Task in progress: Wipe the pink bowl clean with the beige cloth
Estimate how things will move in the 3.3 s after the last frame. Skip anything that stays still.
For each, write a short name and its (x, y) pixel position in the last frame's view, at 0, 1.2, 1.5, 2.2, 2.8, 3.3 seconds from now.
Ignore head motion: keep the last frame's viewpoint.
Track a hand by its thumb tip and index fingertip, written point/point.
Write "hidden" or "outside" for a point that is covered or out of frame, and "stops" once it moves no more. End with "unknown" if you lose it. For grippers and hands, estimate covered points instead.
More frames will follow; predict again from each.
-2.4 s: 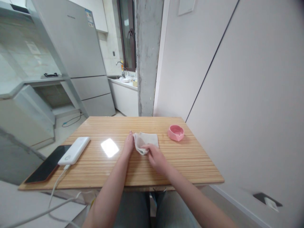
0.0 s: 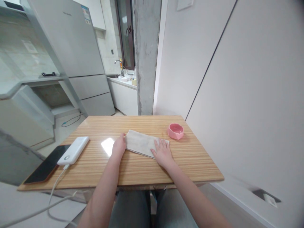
beige cloth: (147, 144) (149, 147) (151, 149) (191, 155) stops
left hand: (124, 139)/(126, 135) (157, 158)/(158, 157) (149, 146)/(152, 141) (143, 139)/(144, 139) (145, 146)/(147, 145) (144, 147)/(147, 146)
right hand: (153, 148)/(156, 140) (163, 163)/(160, 154) (154, 154)/(153, 145) (180, 156)/(183, 157) (148, 148)/(142, 138) (147, 145)/(142, 140)

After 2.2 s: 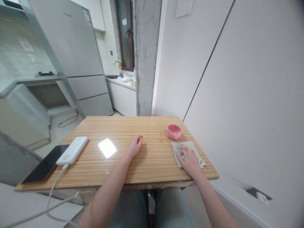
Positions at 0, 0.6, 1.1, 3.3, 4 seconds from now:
beige cloth: (188, 155) (187, 155) (187, 155) (187, 155) (130, 154)
left hand: (142, 140)/(143, 140) (144, 146)/(146, 145) (143, 147)/(146, 146) (143, 144)/(144, 149) (149, 156)/(150, 152)
right hand: (178, 155)/(180, 157) (146, 148)/(141, 138) (145, 145)/(141, 140) (151, 148)/(153, 139) (119, 152)/(118, 152)

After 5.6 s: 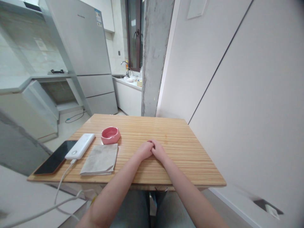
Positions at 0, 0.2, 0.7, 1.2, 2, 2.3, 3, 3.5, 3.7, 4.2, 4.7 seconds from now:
pink bowl: (111, 135) (111, 135) (109, 135) (119, 132) (152, 141) (153, 141) (152, 142) (154, 141) (154, 141) (152, 139) (150, 130)
beige cloth: (101, 160) (101, 160) (101, 160) (101, 160) (101, 160) (101, 160) (104, 159) (157, 162) (169, 144) (158, 140) (155, 135)
right hand: (152, 148)/(147, 143) (152, 148)/(147, 142) (154, 145)/(150, 143) (163, 139)/(160, 138) (159, 137)/(156, 135) (159, 138)/(156, 136) (160, 136)/(158, 135) (156, 153)/(153, 144) (167, 142)/(166, 140) (152, 150)/(150, 145) (152, 142)/(148, 138)

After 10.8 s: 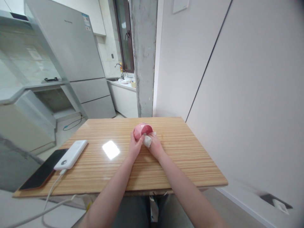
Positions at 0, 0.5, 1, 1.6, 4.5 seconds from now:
left hand: (144, 135)/(136, 128) (144, 135)/(137, 128) (146, 138)/(136, 127) (146, 136)/(137, 127) (136, 131)/(137, 129)
right hand: (146, 141)/(143, 138) (145, 142)/(142, 138) (145, 142)/(142, 139) (147, 141)/(145, 140) (146, 139)/(146, 131)

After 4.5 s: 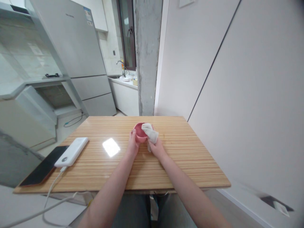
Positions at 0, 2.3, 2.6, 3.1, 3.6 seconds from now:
pink bowl: (141, 132) (141, 132) (149, 141) (148, 138) (140, 132)
left hand: (137, 129)/(138, 127) (139, 130)/(140, 126) (145, 133)/(149, 131) (141, 131)/(148, 130) (136, 129)/(140, 127)
right hand: (148, 137)/(147, 129) (147, 141)/(146, 131) (154, 138)/(153, 127) (154, 137)/(155, 126) (146, 142)/(141, 134)

